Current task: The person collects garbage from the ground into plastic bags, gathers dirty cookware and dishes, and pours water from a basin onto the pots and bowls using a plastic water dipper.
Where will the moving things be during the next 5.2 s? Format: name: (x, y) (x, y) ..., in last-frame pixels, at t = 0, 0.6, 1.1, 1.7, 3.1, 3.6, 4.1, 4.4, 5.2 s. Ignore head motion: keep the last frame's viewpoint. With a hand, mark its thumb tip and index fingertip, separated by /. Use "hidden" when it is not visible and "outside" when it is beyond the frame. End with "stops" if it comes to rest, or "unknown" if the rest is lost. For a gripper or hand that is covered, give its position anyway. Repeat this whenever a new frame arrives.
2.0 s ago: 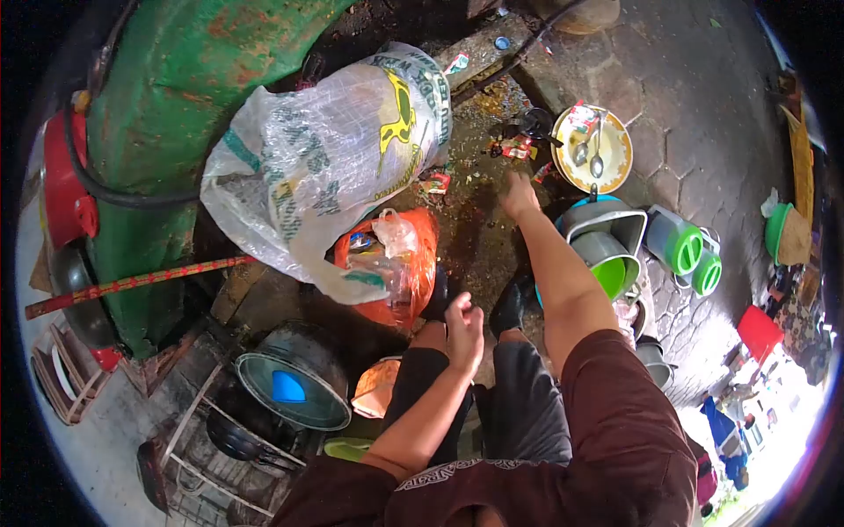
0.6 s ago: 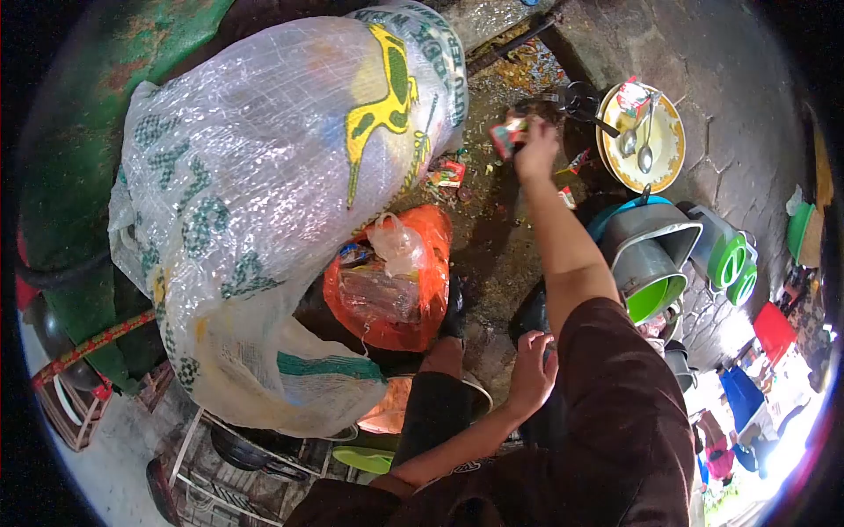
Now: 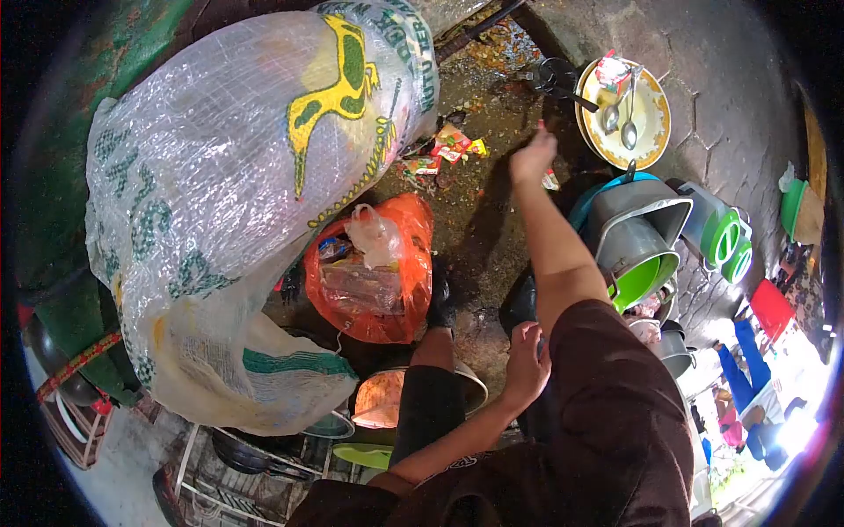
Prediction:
bunch of crumpled colorful wrappers: (455, 142) (455, 142) (455, 142) (423, 152) (340, 303) (371, 305) stops
small red and white wrapper: (550, 179) (551, 174) (455, 164) (455, 164) (455, 164) (455, 164) (455, 164) (441, 151) hidden
narrow red wrapper: (541, 126) (541, 126) (538, 134) (472, 170) (472, 170) (472, 170) (472, 170) (472, 167) (471, 159)
left hand: (548, 343)/(544, 327) (549, 352)/(544, 333) (535, 342)/(540, 328) (549, 373)/(537, 345) (550, 350)/(542, 330) (578, 353)/(571, 332) (564, 350)/(562, 330) (570, 350)/(562, 331) (558, 359)/(557, 343)
right hand: (530, 147)/(540, 133) (540, 168)/(561, 168) (535, 146)/(556, 141) (417, 157)/(440, 128) (368, 320)/(345, 305) (382, 292)/(377, 284) (482, 151)/(483, 129) (448, 150)/(444, 123) (455, 194)/(439, 181)

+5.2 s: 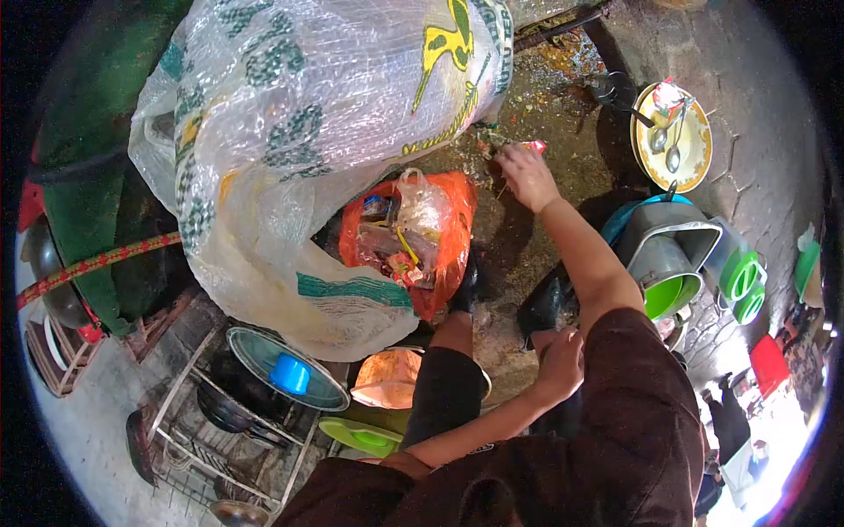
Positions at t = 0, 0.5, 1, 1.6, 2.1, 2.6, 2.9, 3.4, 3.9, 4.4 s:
narrow red wrapper: (531, 148) (514, 171) (493, 198) hidden hidden hidden hidden hidden hidden hidden
yellow straw: hidden hidden hidden (391, 217) (441, 158) (441, 158) (441, 158) (441, 158) (447, 303) hidden
left hand: (582, 356)/(583, 340) (583, 371)/(578, 348) (583, 364)/(585, 349) (599, 384)/(600, 365) (588, 376)/(590, 357) (594, 377)/(592, 350) (598, 368)/(597, 343) (582, 376)/(580, 362) (601, 385)/(602, 371) (600, 396)/(604, 376)
right hand: (507, 179)/(494, 164) (491, 176)/(488, 159) (508, 191)/(502, 177) (425, 279)/(422, 272) (488, 201)/(478, 190) (459, 204)/(456, 196) (439, 183)/(442, 168) (470, 160)/(473, 153) (497, 296)/(491, 289) (436, 294)/(435, 290)

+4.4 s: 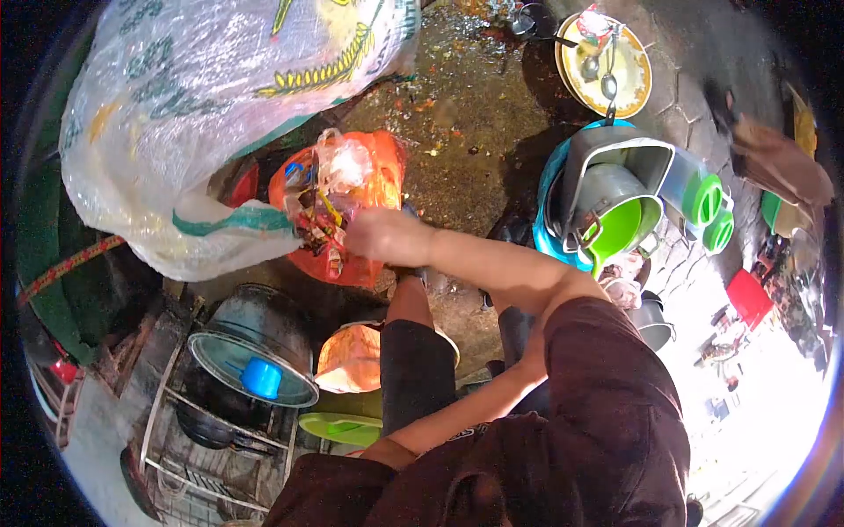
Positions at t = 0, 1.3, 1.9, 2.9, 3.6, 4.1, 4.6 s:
glass mug with utensil: (531, 21) (531, 21) (524, 37) (455, 295) stops
red and white sachet: (595, 25) (595, 25) (595, 25) (595, 25) (595, 25) (596, 30) (349, 136)
left hand: (572, 341)/(573, 318) (585, 333)/(583, 308) (569, 345)/(566, 322) (546, 377)/(542, 351) (550, 374)/(552, 356) (564, 357)/(558, 338) (571, 363)/(563, 335)
right hand: (364, 249)/(364, 246) (361, 205)/(352, 178) (524, 48)/(516, 45) (460, 313)/(463, 311) (499, 143)/(505, 136) (557, 10)/(585, 12) (394, 211)/(370, 180)

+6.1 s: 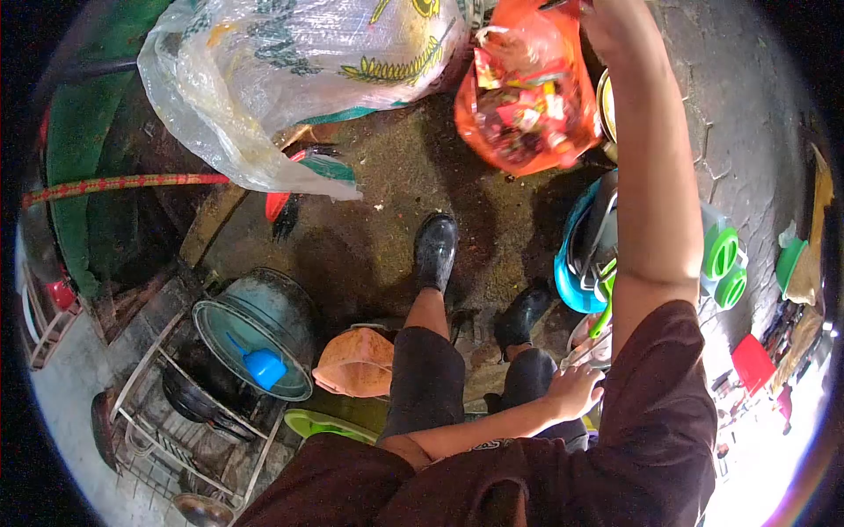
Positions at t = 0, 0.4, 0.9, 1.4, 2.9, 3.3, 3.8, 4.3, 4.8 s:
orange plastic bag: (527, 92) (561, 74) (548, 71) stops
stacked yellow-rimmed plates with spoons: (607, 112) (607, 112) (607, 112) (671, 110) hidden hidden hidden hidden outside
pink plastic colander: (355, 364) (355, 364) (355, 364) (355, 364) (358, 388) (361, 369) stops
left hand: (598, 389)/(597, 374) (588, 389)/(588, 369) (575, 397)/(576, 392) (583, 392)/(581, 376) (341, 472)/(343, 464) (417, 493)/(420, 492) (430, 506)/(434, 499) (456, 513)/(459, 507) (407, 525)/(405, 519)
right hand: outside (564, 8)/outside (612, 149)/(600, 144) (617, 123)/(615, 119) (721, 429)/(720, 412) (754, 469)/(755, 448) unknown

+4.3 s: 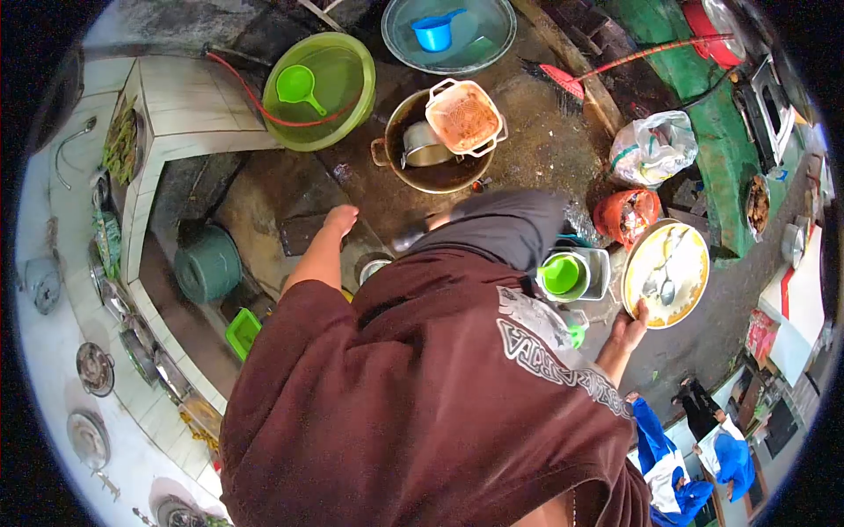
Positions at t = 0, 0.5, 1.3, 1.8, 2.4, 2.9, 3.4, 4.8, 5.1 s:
stacked yellow-rimmed plates with spoons: (666, 274) (523, 209) (443, 171) stops
blue basin with stacked cookware: (570, 271) (570, 271) (570, 271) (570, 271) (570, 271) (550, 252) (518, 225) (506, 214) (506, 214)
green plastic water dipper: (297, 84) (297, 84) (297, 84) (297, 84) (297, 84) (297, 84) (297, 84) (316, 90) (342, 86)
left hand: (355, 214)/(358, 216) (383, 158)/(388, 156) (372, 203)/(379, 198) (379, 212)/(385, 207) (391, 214)/(398, 210) (394, 213)/(401, 209) (386, 211)/(393, 207) (338, 111)/(336, 114) (349, 99)/(351, 106)
right hand: (644, 303)/(644, 295) (515, 241)/(519, 239) (443, 189)/(447, 192) (446, 180)/(454, 185) (517, 254)/(516, 256) (513, 241)/(513, 251) (472, 227)/(475, 235) (435, 190)/(440, 186) (411, 152)/(414, 146)

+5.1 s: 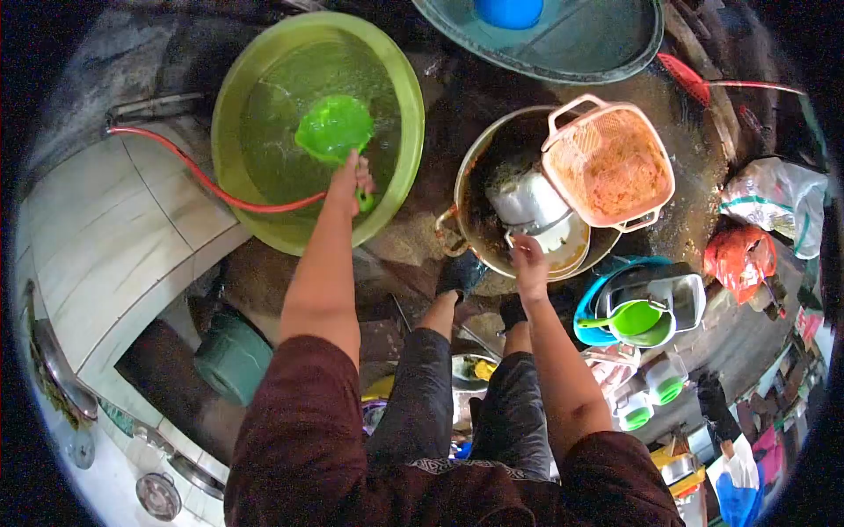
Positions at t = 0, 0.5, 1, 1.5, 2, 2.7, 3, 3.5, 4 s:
pink plastic colander: (608, 165) (608, 165) (608, 165) (608, 165) (610, 163) (722, 213) stops
green plastic water dipper: (335, 129) (365, 182) (404, 175) (329, 151) (361, 202) (397, 151) (297, 133) (345, 165) (362, 218)
left hand: (357, 151)/(365, 164) (382, 255)/(377, 261) (410, 251)/(396, 242) (343, 182)/(338, 192) (373, 270)/(367, 278) (416, 227)/(403, 215) (337, 183)/(325, 181) (344, 213)/(344, 229) (368, 280)/(367, 281)
right hand: (514, 252)/(516, 238) (440, 176)/(441, 163) (497, 184)/(492, 176) (491, 245)/(490, 237) (643, 207)/(650, 212) (682, 226)/(676, 220) (617, 236)/(621, 230) (486, 233)/(486, 222) (430, 199)/(429, 192)

